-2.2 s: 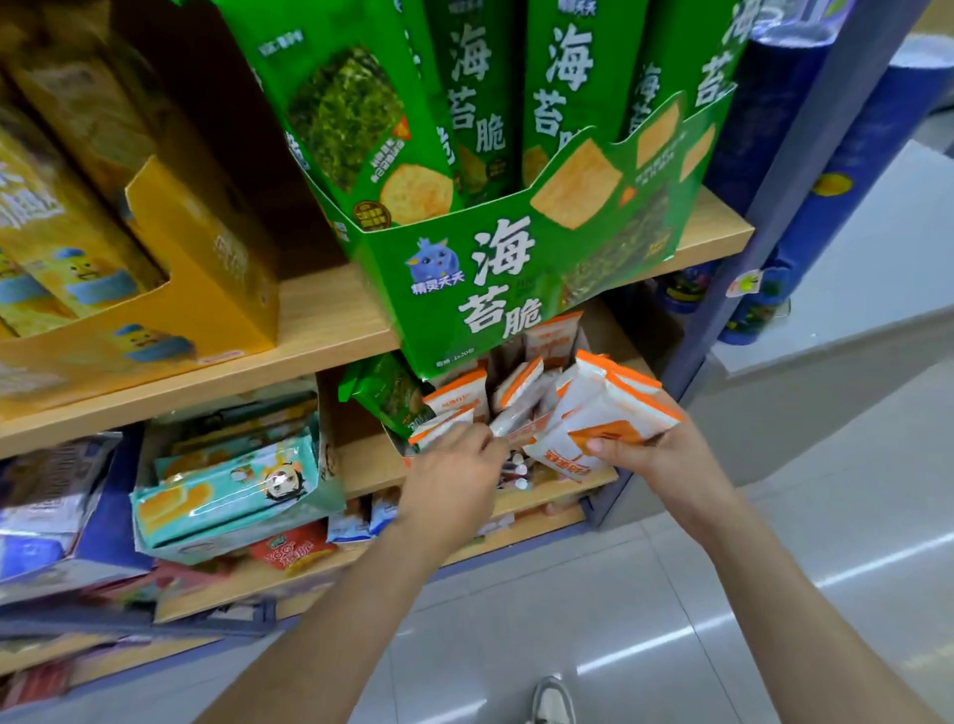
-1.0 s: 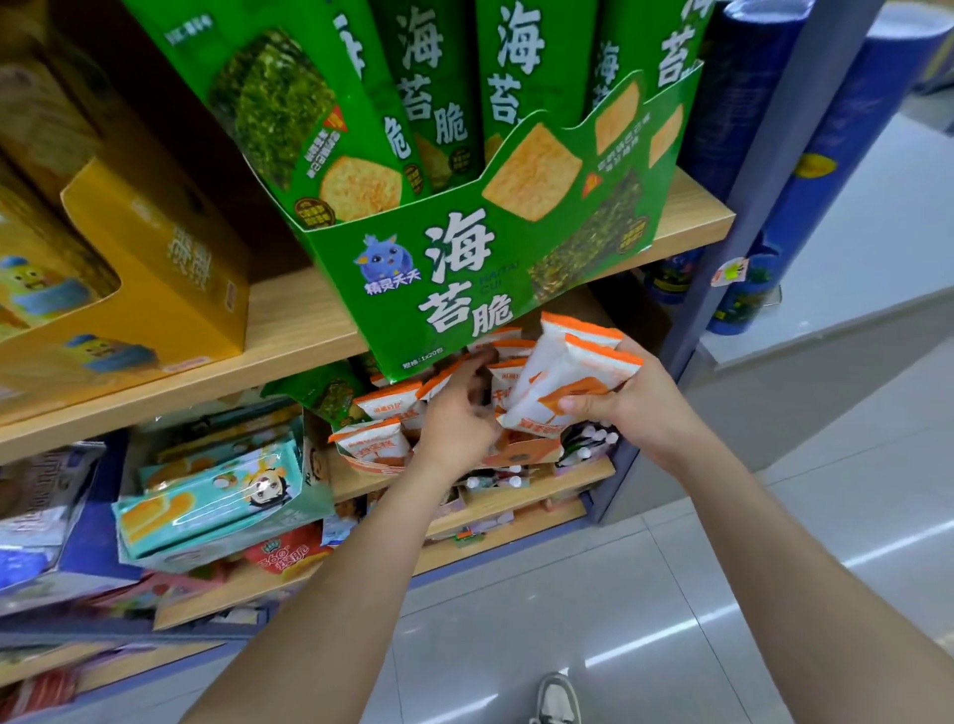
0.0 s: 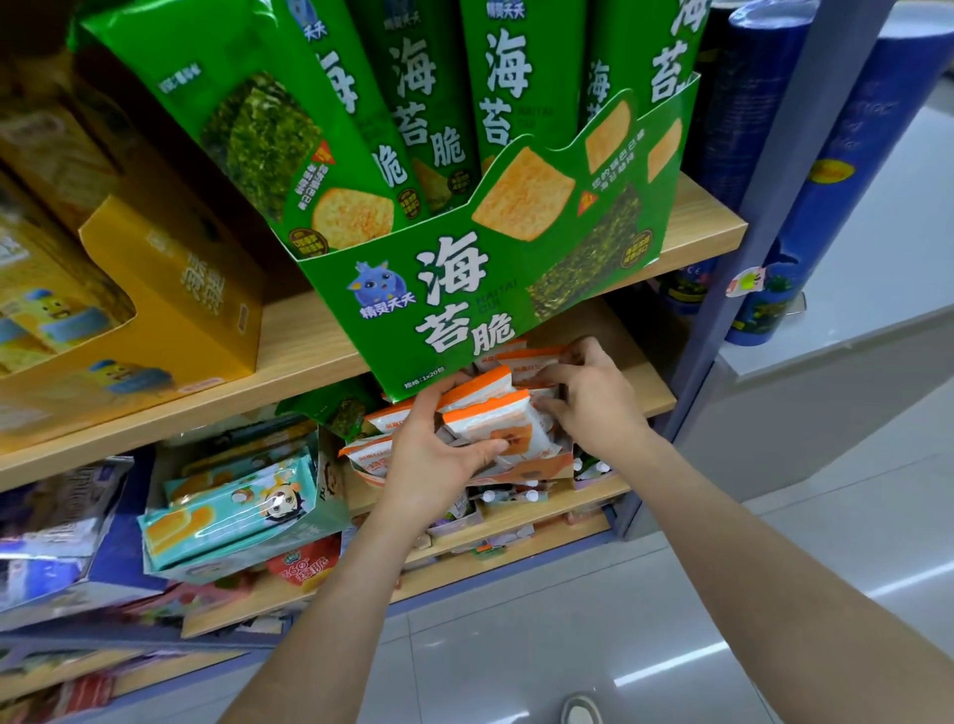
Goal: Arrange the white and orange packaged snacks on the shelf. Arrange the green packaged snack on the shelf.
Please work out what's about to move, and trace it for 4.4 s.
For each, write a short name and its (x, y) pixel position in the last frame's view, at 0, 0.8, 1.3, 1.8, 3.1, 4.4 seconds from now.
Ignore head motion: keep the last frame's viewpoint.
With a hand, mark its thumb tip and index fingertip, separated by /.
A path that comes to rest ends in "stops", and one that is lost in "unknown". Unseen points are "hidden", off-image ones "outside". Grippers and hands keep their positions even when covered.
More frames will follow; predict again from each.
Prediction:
bunch of white and orange snack packets: (492, 418) (517, 396) (524, 411) (529, 425) stops
white and orange snack packets: (379, 440) (379, 440) (383, 432) (379, 430) (416, 441) (416, 441)
green seaweed snack pack: (334, 408) (334, 408) (334, 408) (334, 408) (334, 408) (305, 448)
left hand: (507, 443)/(468, 377) (526, 418)/(504, 349) (440, 450)/(441, 435) (456, 446)/(447, 413) (375, 478)/(388, 454) (353, 455)/(329, 430)
right hand: (537, 398)/(532, 377) (516, 402)/(530, 346) (529, 419)/(528, 345) (545, 436)/(543, 394) (487, 468)/(459, 439) (433, 508)/(392, 473)

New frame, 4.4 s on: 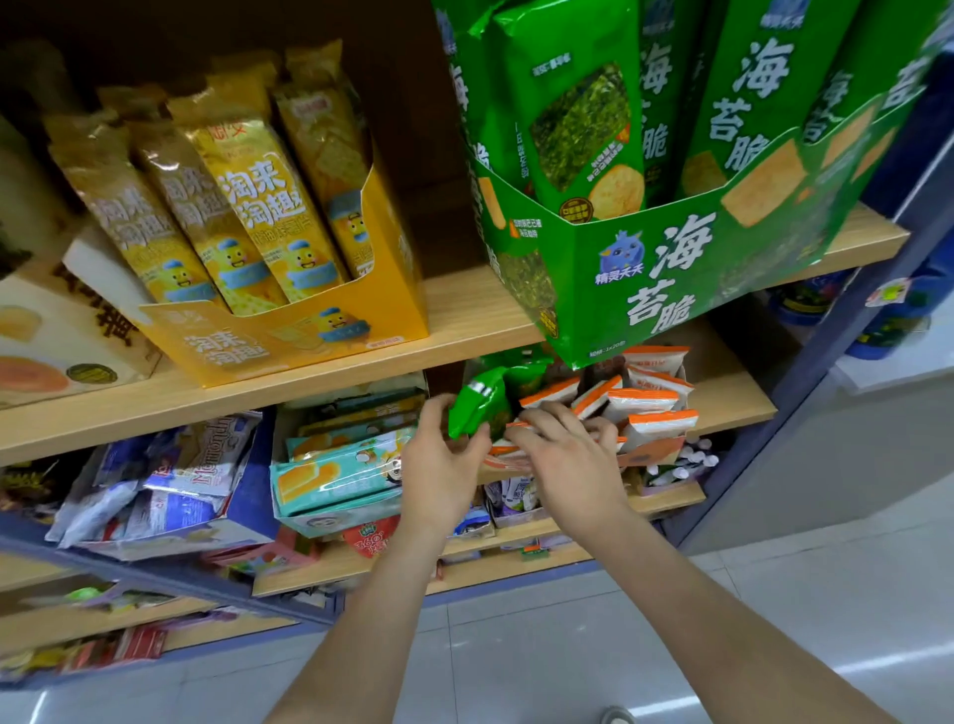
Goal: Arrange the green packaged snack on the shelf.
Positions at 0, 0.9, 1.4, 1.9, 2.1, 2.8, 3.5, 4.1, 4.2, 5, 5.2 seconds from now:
green seaweed snack pack: (477, 406) (559, 448) (576, 530) (566, 491) (573, 485) (613, 438) outside outside outside outside outside
green seaweed snack pack: (522, 367) (522, 367) (522, 367) (465, 416) (400, 460) (440, 458) outside outside outside outside outside
green seaweed snack display box: (678, 261) (678, 261) (678, 261) (678, 261) (678, 261) (678, 261) (742, 234) (761, 221) stops
left hand: (487, 425)/(464, 400) (462, 489)/(456, 421) (484, 432)/(486, 357) (428, 494)/(418, 426) (372, 534)/(344, 451) (382, 424)/(326, 247) (660, 235)/(618, 241) outside outside (720, 107)/(630, 84) outside
right hand: (547, 485)/(511, 448) (486, 534)/(483, 469) (562, 472)/(556, 447) (547, 464)/(562, 433) (555, 478)/(574, 435) (571, 435)/(523, 400) unknown

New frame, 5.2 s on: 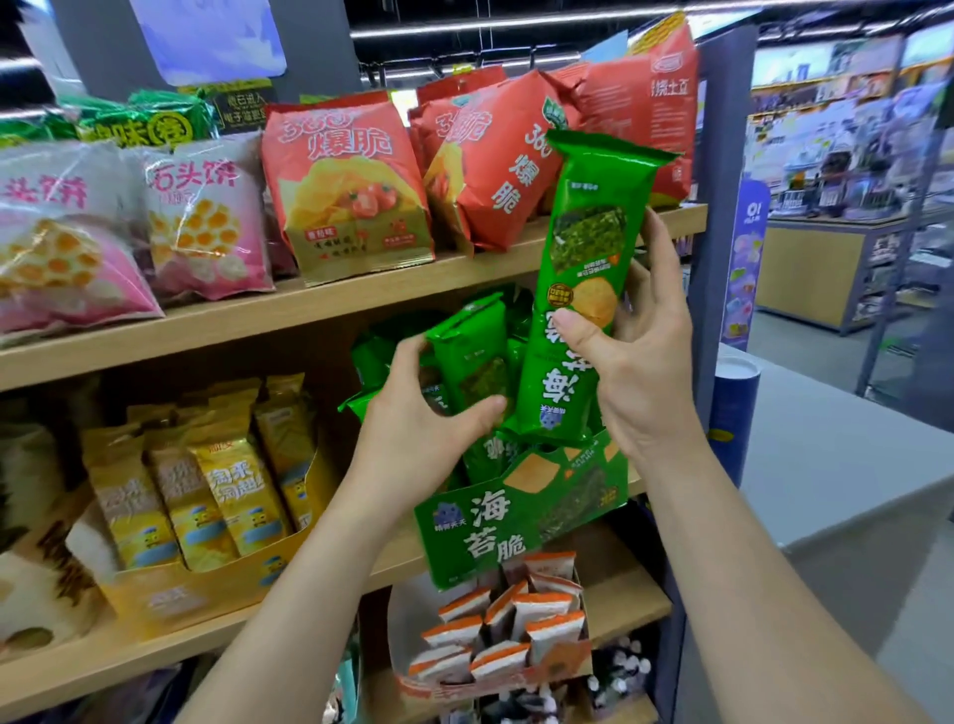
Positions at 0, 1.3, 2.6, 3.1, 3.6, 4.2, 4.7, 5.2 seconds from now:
green seaweed snack pack: (584, 284) (499, 403) (517, 382) (517, 384) (544, 371) (533, 390) (546, 374) (562, 356)
green seaweed snack pack: (477, 376) (427, 383) (486, 407) (462, 410) (512, 401) (497, 404) (520, 386) (559, 371)
green seaweed snack display box: (522, 505) (522, 505) (537, 513) (534, 499) (534, 499) (534, 499) (534, 499) (483, 502)
left hand: (499, 398)/(443, 336) (460, 444)/(446, 409) (507, 418)/(477, 367) (487, 430)/(451, 385) (515, 417)/(500, 359) (491, 408)/(478, 358) (527, 396)/(501, 350) (578, 376)/(541, 336)
right hand: (551, 317)/(630, 218) (503, 445)/(516, 345) (505, 461)/(496, 448) (487, 326)/(502, 294) (517, 378)/(554, 301) (549, 396)/(516, 344) (524, 391)/(517, 339) (567, 351)/(561, 318)

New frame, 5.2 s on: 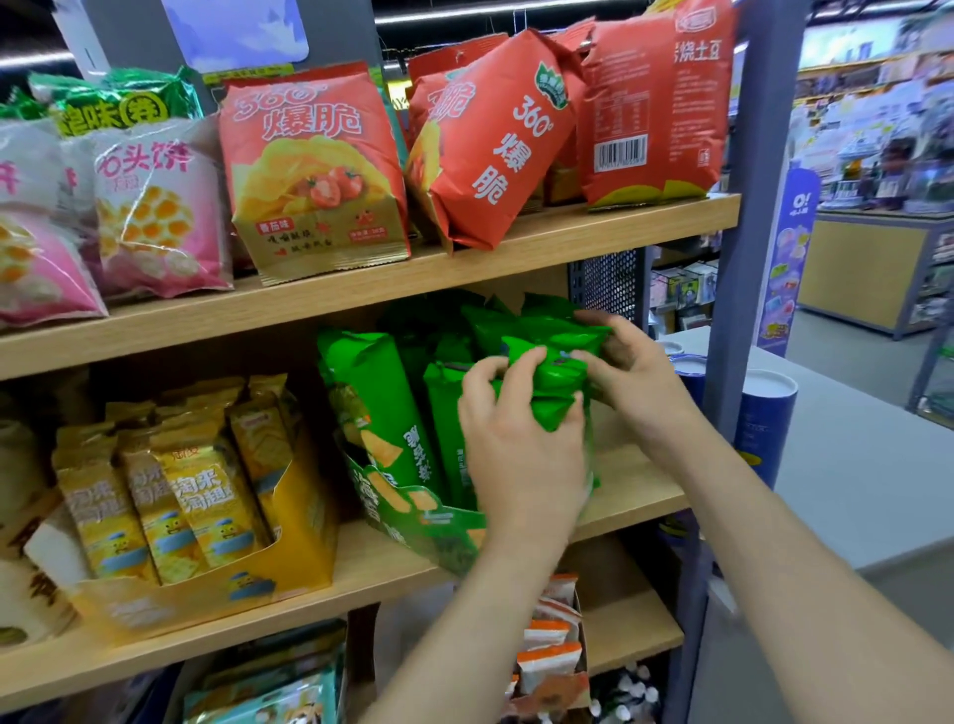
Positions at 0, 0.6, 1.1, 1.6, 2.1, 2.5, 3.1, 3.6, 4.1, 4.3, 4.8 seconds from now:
green seaweed snack pack: (563, 366) (559, 397) (491, 405) (507, 397) (522, 388) (520, 414) (508, 416) (472, 441) (528, 415) (469, 432) (516, 434)
green seaweed snack pack: (546, 391) (405, 421) (405, 421) (405, 421) (405, 421) (410, 429) (417, 442) (370, 437) (415, 393) stops
green seaweed snack display box: (462, 530) (474, 543) (499, 525) (474, 533) (463, 539) (463, 539) (463, 539) (464, 537) (495, 534) (462, 532) (454, 532)
left hand: (576, 392)/(535, 344) (416, 457)/(364, 396) (505, 459)/(447, 395) (455, 506)/(439, 526) (433, 376)/(419, 361) (402, 383)/(411, 375) (403, 418)/(423, 414) (425, 482)/(412, 401) (489, 446)/(508, 375) (428, 406)/(420, 338) (382, 365)/(402, 356)
right hand: (568, 360)/(563, 323) (504, 466)/(574, 368) (566, 419)/(569, 338) (469, 418)/(554, 336) (487, 408)/(547, 338) (486, 437)/(545, 396) (489, 429)/(564, 325) (467, 460)/(479, 391) (571, 378)/(558, 330) (479, 420)/(475, 357) (475, 439)/(506, 386)

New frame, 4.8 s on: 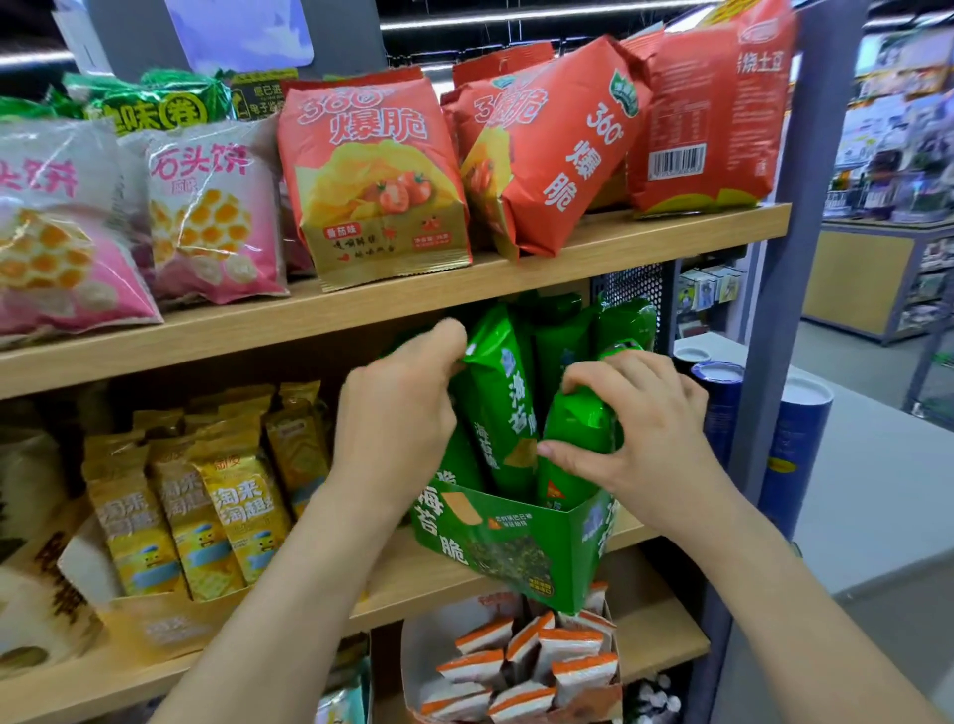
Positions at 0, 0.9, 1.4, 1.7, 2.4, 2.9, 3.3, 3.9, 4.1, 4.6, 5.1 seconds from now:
green seaweed snack pack: (575, 443) (545, 446) (550, 452) (560, 449) (553, 454) (543, 451) (541, 450) (548, 435) (535, 460) (572, 449) (597, 446)
green seaweed snack pack: (499, 400) (478, 421) (470, 427) (464, 433) (478, 422) (479, 394) (502, 398) (497, 420) (492, 439) (524, 435) (550, 436)
left hand: (437, 374)/(456, 364) (523, 448)/(447, 343) (501, 413)/(466, 374) (462, 419)/(461, 377) (476, 413)/(479, 352) (504, 346)/(451, 333) (516, 385)/(482, 347) (503, 441)/(482, 389) (452, 453)/(476, 411) (473, 453)/(438, 419) (445, 466)/(431, 421)
right hand: (535, 448)/(561, 394) (545, 440)/(535, 397) (563, 438)/(528, 410) (561, 424)/(539, 406) (552, 433)/(522, 406) (521, 433)/(513, 399) (517, 432)/(516, 375) (485, 438)/(500, 341) (478, 435)/(483, 363) (533, 432)/(520, 390) (567, 429)/(547, 392)

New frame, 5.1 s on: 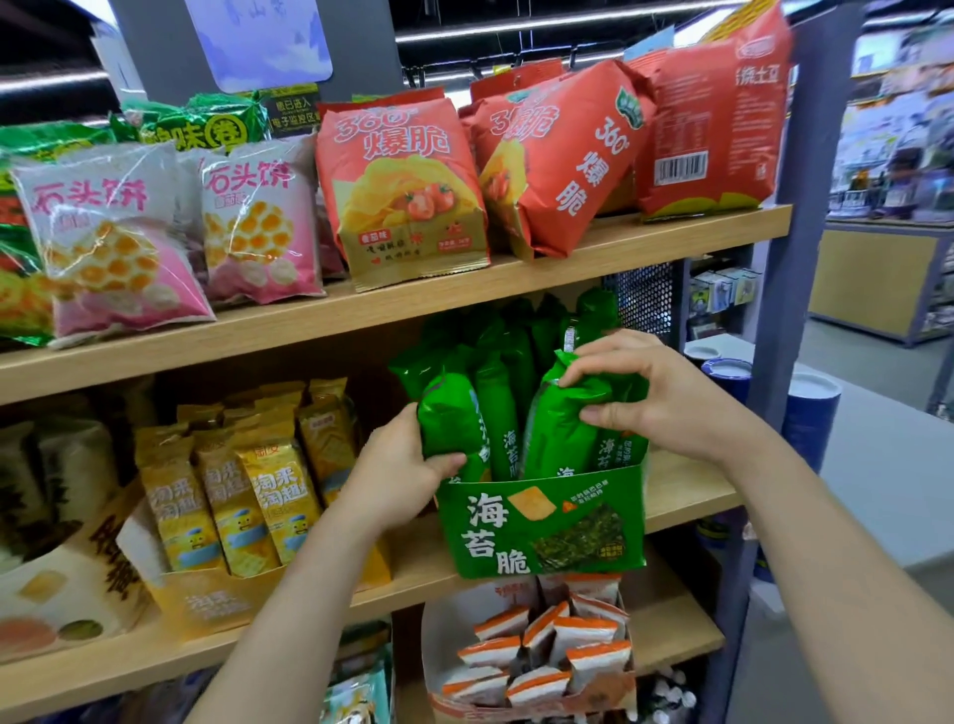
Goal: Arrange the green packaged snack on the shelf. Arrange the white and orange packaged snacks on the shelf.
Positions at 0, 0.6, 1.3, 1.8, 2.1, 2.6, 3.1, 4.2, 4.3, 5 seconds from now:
bunch of white and orange snack packets: (593, 651) (593, 651) (593, 651) (593, 651) (593, 651) (593, 651) (593, 651) (593, 651) (593, 651) (543, 649)
white and orange snack packets: (489, 654) (489, 654) (489, 654) (489, 654) (489, 654) (489, 654) (489, 654) (489, 654) (489, 654) (462, 668)
green seaweed snack pack: (608, 433) (605, 405) (601, 373) (650, 371) stops
green seaweed snack pack: (563, 422) (551, 419) (553, 412) (521, 403) stops
green seaweed snack display box: (543, 522) (540, 529) (544, 527) (539, 539) (544, 531) (582, 502) (569, 495) (588, 460) stops
orange and white snack display box: (535, 703) (535, 703) (535, 703) (535, 703) (535, 703) (535, 703) (535, 703) (535, 698) (537, 701) (503, 710)
left hand: (464, 456)/(451, 413) (464, 418)/(446, 352) (476, 384)/(485, 373) (487, 462)/(462, 415) (505, 511)/(488, 471) (539, 534)/(531, 466) (528, 447)/(514, 390) outside/(482, 631) (482, 712)/(480, 606) (469, 713)/(483, 630)
right hand: (579, 418)/(560, 384) (526, 456)/(544, 394) (538, 421)/(547, 363) (589, 479)/(611, 429) (586, 517)/(590, 494) (637, 496)/(642, 444) (621, 472)/(623, 425) (602, 676)/(580, 606) (597, 687)/(576, 604) (542, 666)/(540, 645)

